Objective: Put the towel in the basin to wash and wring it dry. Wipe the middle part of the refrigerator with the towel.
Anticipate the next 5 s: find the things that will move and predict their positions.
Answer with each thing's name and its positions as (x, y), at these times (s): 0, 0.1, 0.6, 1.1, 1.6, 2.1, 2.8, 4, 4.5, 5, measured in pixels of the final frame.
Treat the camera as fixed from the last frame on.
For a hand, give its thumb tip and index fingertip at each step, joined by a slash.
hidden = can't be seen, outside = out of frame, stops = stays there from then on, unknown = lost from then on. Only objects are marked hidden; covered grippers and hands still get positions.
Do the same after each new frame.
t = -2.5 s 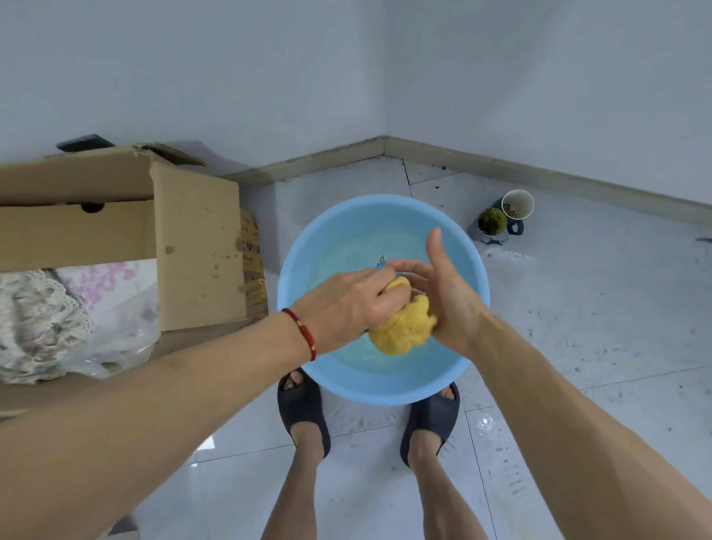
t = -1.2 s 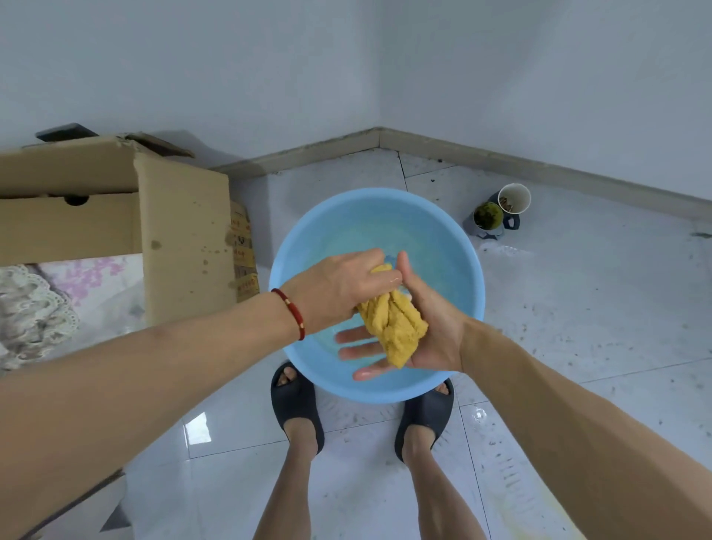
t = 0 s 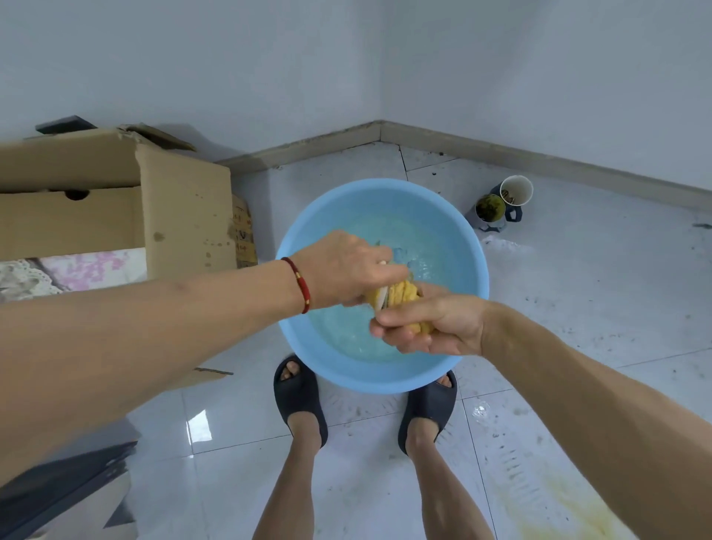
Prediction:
yellow towel with white trim: (396, 301) (385, 292) (387, 298) (408, 281) hidden hidden hidden hidden hidden hidden
left hand: (365, 268)/(378, 272) (362, 267)/(369, 275) (370, 330)/(378, 320) (421, 331)/(402, 303) unknown
right hand: (372, 318)/(358, 315) (364, 326)/(375, 324) (404, 293)/(397, 281) (432, 296)/(436, 263) unknown

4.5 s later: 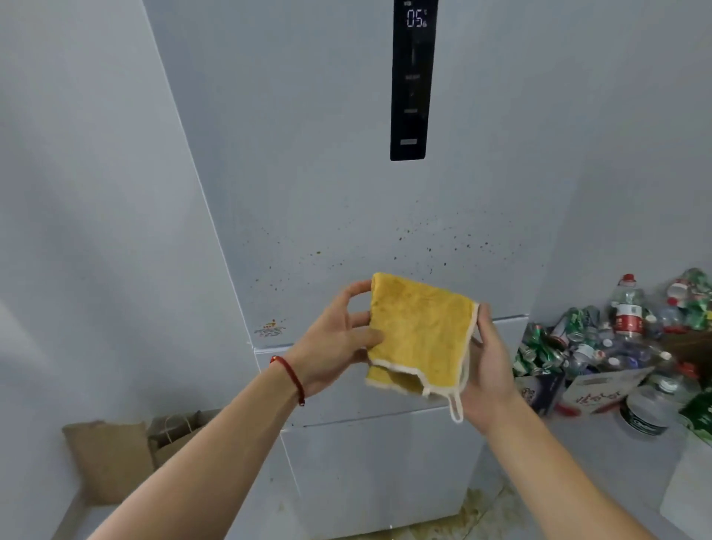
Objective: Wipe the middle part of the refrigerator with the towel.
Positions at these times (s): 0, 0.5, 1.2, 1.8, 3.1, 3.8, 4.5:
yellow towel with white trim: (422, 335) (390, 194) (272, 230) (415, 200) (524, 231) (371, 249) (385, 276)
left hand: (381, 339)/(380, 289) (259, 251)/(269, 227) (197, 220)/(194, 204) (318, 216)/(329, 171) (324, 241)/(336, 216) (173, 301)/(173, 277) (209, 302)/(222, 284)
right hand: (479, 306)/(423, 309) (341, 240)/(358, 188) (268, 262)/(247, 213) (390, 232)/(403, 174) (483, 233)/(537, 216) (347, 263)/(363, 233) (364, 283)/(383, 260)

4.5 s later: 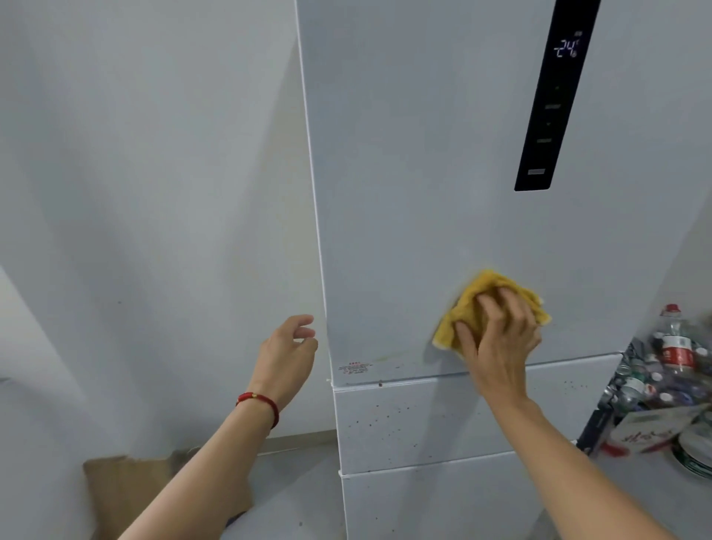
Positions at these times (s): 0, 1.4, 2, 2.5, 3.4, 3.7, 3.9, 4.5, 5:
yellow towel with white trim: (487, 311) (540, 348) (560, 357) (552, 339) (567, 327) (634, 254) (640, 268) (621, 313) (410, 368)
left hand: (303, 338)/(313, 317) (349, 359)/(350, 342) (443, 354)/(456, 334) (433, 362)/(446, 341) (484, 348)/(497, 320) (517, 317)/(531, 291) (508, 315)/(527, 285) (412, 347)/(429, 326) (276, 404)/(277, 373)
right hand: (462, 318)/(484, 293) (549, 363)/(525, 347) (553, 361)/(570, 343) (554, 326)/(570, 317) (542, 327)/(584, 316) (591, 275)/(616, 237) (610, 263)/(659, 247) (605, 317)/(651, 301) (382, 370)/(426, 361)

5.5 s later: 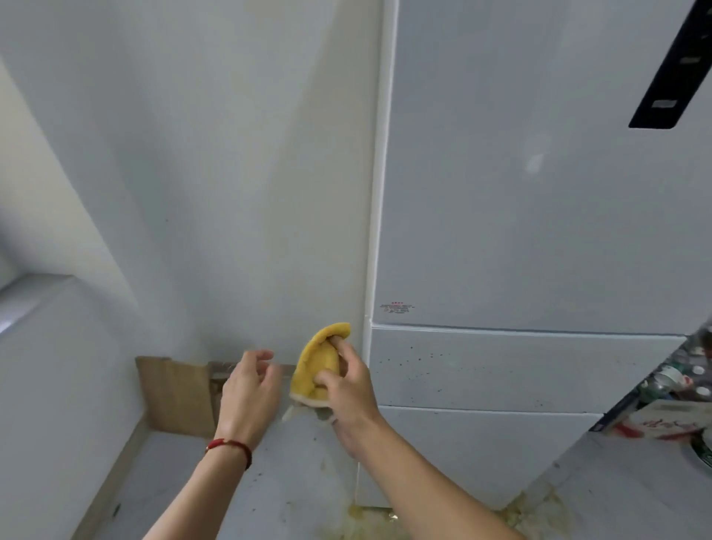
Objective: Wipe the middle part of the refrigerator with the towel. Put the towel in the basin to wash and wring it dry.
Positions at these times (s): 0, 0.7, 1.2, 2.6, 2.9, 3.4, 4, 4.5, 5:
yellow towel with white trim: (318, 369) outside hidden outside outside outside outside outside outside
left hand: (275, 367)/(276, 358) outside unknown
right hand: (322, 378)/(325, 338) outside unknown

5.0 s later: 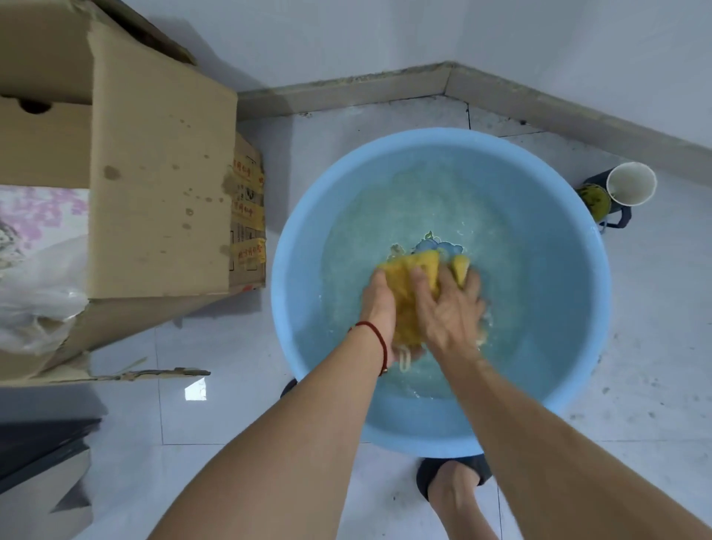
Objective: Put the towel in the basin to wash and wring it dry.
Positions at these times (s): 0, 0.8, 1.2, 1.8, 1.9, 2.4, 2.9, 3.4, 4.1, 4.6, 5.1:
yellow towel with white trim: (414, 296) (474, 307) (423, 321) (567, 378) (586, 424) (467, 347) (527, 367) (493, 381) (499, 404) (493, 442) (463, 354)
left hand: (382, 265)/(404, 288) (497, 284)/(475, 332) (386, 288)/(381, 305) (478, 350)/(505, 334) (490, 345)/(543, 351) (432, 339)/(438, 330) (454, 326)/(473, 333) (446, 328)/(459, 350) (413, 318)/(458, 313) (429, 327)/(455, 350) (417, 340)/(425, 349)
right hand: (418, 270)/(425, 273) (453, 367)/(500, 252) (472, 340)/(461, 290) outside/(635, 343) (704, 275)/(501, 361) (469, 380)/(469, 351) (548, 326)/(502, 325) (472, 438)/(486, 432) (505, 403)/(464, 416) (438, 536)/(404, 496) (469, 369)/(470, 361)

